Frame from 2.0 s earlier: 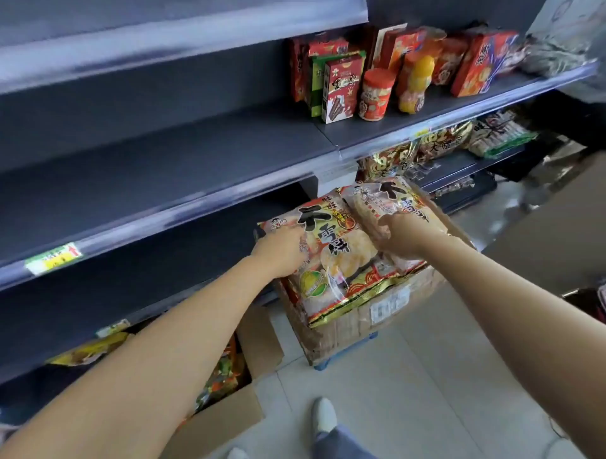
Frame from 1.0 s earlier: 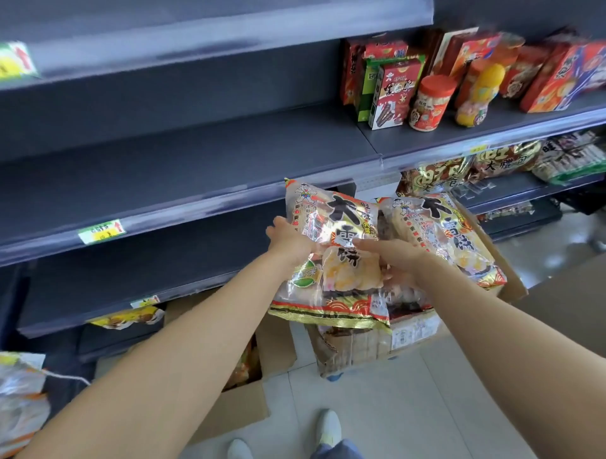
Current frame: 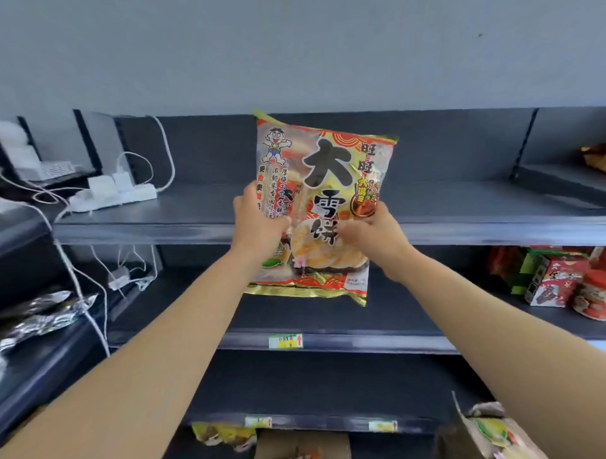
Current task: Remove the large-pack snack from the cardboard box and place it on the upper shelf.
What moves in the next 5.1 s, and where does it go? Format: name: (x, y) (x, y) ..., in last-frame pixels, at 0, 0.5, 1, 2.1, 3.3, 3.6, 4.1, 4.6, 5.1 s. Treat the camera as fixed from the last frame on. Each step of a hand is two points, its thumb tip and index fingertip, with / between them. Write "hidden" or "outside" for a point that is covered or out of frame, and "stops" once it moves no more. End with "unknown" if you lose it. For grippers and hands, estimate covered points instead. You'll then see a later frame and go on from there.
large white-and-gold rice cracker pack: (317, 210) (241, 150) (228, 151) (226, 144) hidden hidden hidden hidden (230, 146)
large white-and-gold rice cracker pack: hidden hidden hidden hidden outside outside outside outside (409, 183)
left hand: (291, 212)/(266, 178) (228, 166)/(185, 130) (209, 159)/(194, 132) (207, 162)/(207, 151) outside outside outside (575, 361)/(546, 330) (388, 205)/(360, 167)
right hand: (332, 223)/(344, 208) (267, 159)/(275, 143) (246, 154)/(254, 138) (246, 173)/(251, 161) outside outside outside outside (431, 192)/(448, 194)

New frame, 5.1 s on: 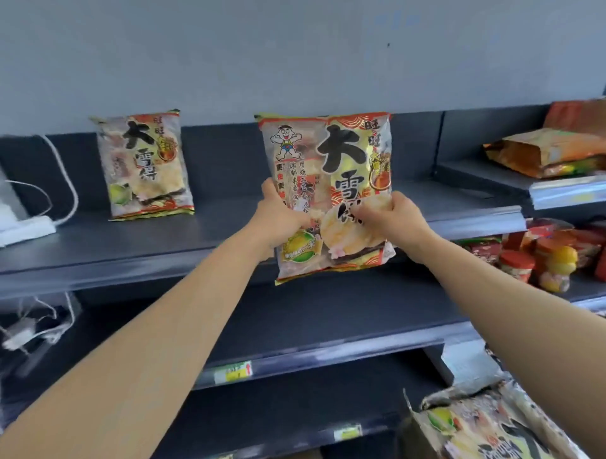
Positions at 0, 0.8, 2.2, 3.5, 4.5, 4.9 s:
large white-and-gold rice cracker pack: (329, 194) (227, 176) (235, 201) hidden hidden hidden
large white-and-gold rice cracker pack: hidden hidden hidden (589, 437) (580, 432) (568, 364)
left hand: (310, 220)/(279, 182) (201, 187)/(194, 172) (240, 207)/(240, 190) (559, 452)/(561, 443) (580, 435)/(543, 402) (557, 372)/(537, 341)
right hand: (349, 204)/(369, 202) (243, 182)/(263, 176) (267, 204)/(279, 186) (602, 444)/(604, 433) (588, 432)/(599, 454) (581, 386)/(573, 393)

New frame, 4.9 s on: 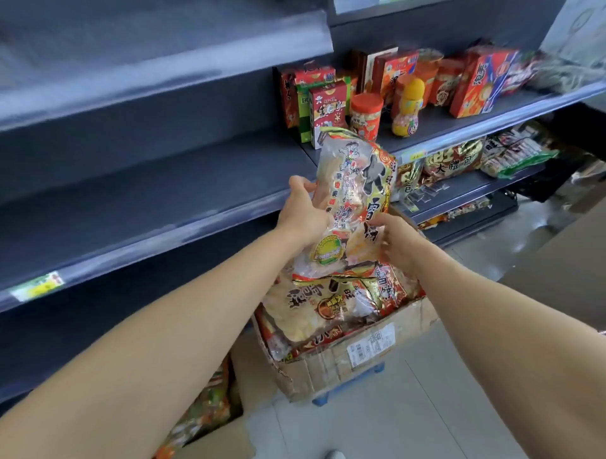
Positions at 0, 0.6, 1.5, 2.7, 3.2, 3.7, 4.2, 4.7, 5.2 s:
large white-and-gold rice cracker pack: (347, 206) outside outside outside stops
large white-and-gold rice cracker pack: (317, 298) (317, 298) (317, 298) (317, 298) (317, 298) (311, 285) (310, 290) (319, 275) (270, 170)
left hand: (327, 218)/(313, 189) outside outside (4, 30)/(11, 10) (226, 217)/(234, 205) (291, 262)/(287, 254) (303, 278)/(283, 256) (306, 263)/(291, 247) (241, 174)/(227, 157)
right hand: (365, 224)/(367, 231) outside outside (70, 17)/outside (289, 210)/(303, 211) (343, 290)/(348, 292) (332, 290)/(341, 291) (356, 268)/(378, 271) (303, 151)/(350, 153)

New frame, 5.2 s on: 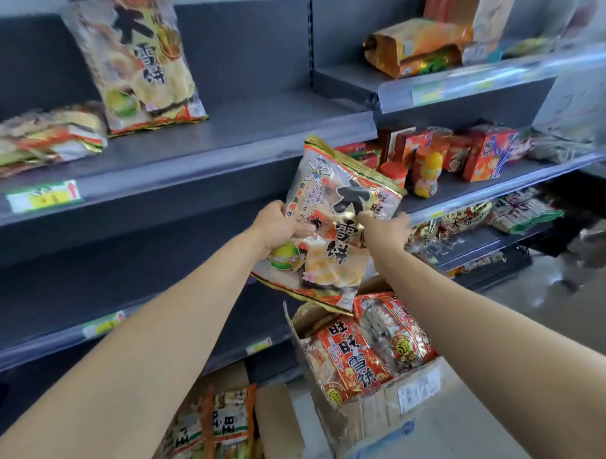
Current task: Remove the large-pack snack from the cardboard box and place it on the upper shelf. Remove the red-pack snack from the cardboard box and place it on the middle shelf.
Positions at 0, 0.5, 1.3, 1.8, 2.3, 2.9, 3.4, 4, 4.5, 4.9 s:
large white-and-gold rice cracker pack: (331, 227) (234, 85) (229, 39) (235, 72) (232, 66) (244, 91) stops
red rice cracker pack: (396, 329) (396, 329) (396, 329) (396, 329) (396, 329) (396, 329) (396, 329) (402, 322) (403, 324) (398, 317)
left hand: (316, 231)/(299, 217) (191, 98)/(171, 81) (207, 54)/(187, 46) (219, 87)/(210, 82) (213, 85)/(194, 75) (214, 149)/(216, 130) (314, 313)/(316, 296) (398, 331)/(387, 322) (416, 320)/(382, 323) unknown
right hand: (362, 214)/(397, 216) (230, 49)/(283, 71) (234, 15)/(264, 1) (255, 84)/(272, 67) (259, 76)/(265, 62) (246, 135)/(248, 121) (371, 292)/(370, 286) (442, 318)/(441, 318) (438, 328)/(434, 326) (428, 319)/(425, 321)

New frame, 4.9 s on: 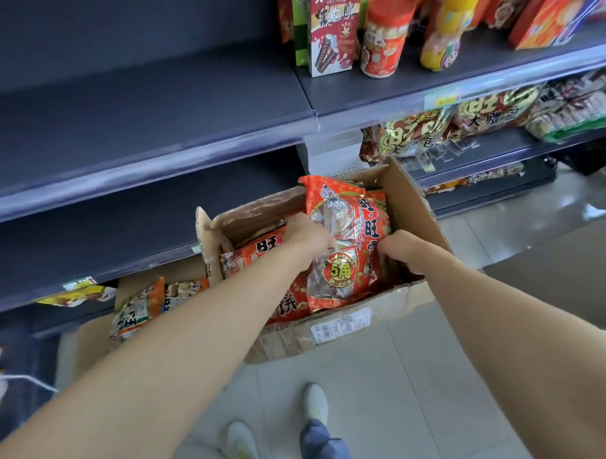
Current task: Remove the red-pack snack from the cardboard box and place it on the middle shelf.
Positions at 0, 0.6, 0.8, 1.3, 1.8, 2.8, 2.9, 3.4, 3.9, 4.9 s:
red rice cracker pack: (346, 241) (176, 180) (53, 181) outside outside outside outside outside outside outside
red rice cracker pack: (265, 265) (265, 265) (265, 265) hidden hidden hidden hidden hidden hidden (284, 280)
right hand: (379, 250)/(378, 249) (229, 186)/(224, 187) (81, 178)/(108, 153) outside outside outside outside outside outside (311, 279)/(328, 275)

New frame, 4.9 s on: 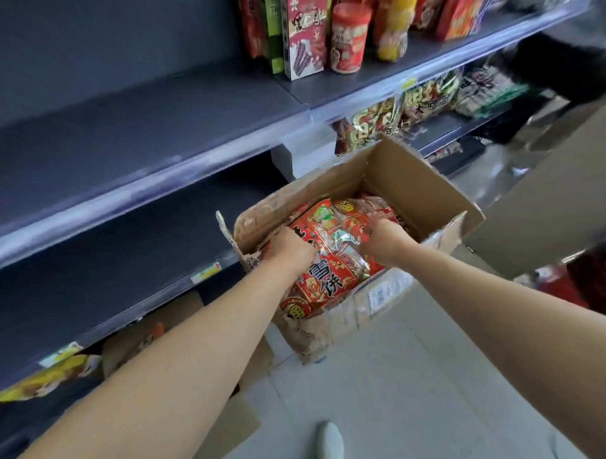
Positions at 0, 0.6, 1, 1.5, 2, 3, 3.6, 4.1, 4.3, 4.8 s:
red rice cracker pack: (324, 260) (320, 255) (327, 232) (230, 171) outside outside outside outside outside hidden
left hand: (317, 251)/(298, 246) (312, 254)/(294, 260) (326, 253)/(290, 243) (207, 202)/(158, 173) outside outside outside outside outside (321, 256)/(319, 231)
right hand: (356, 246)/(368, 241) (312, 254)/(346, 239) (336, 216)/(357, 210) (248, 164)/(282, 143) outside outside outside outside (3, 219)/(13, 178) (351, 226)/(353, 204)

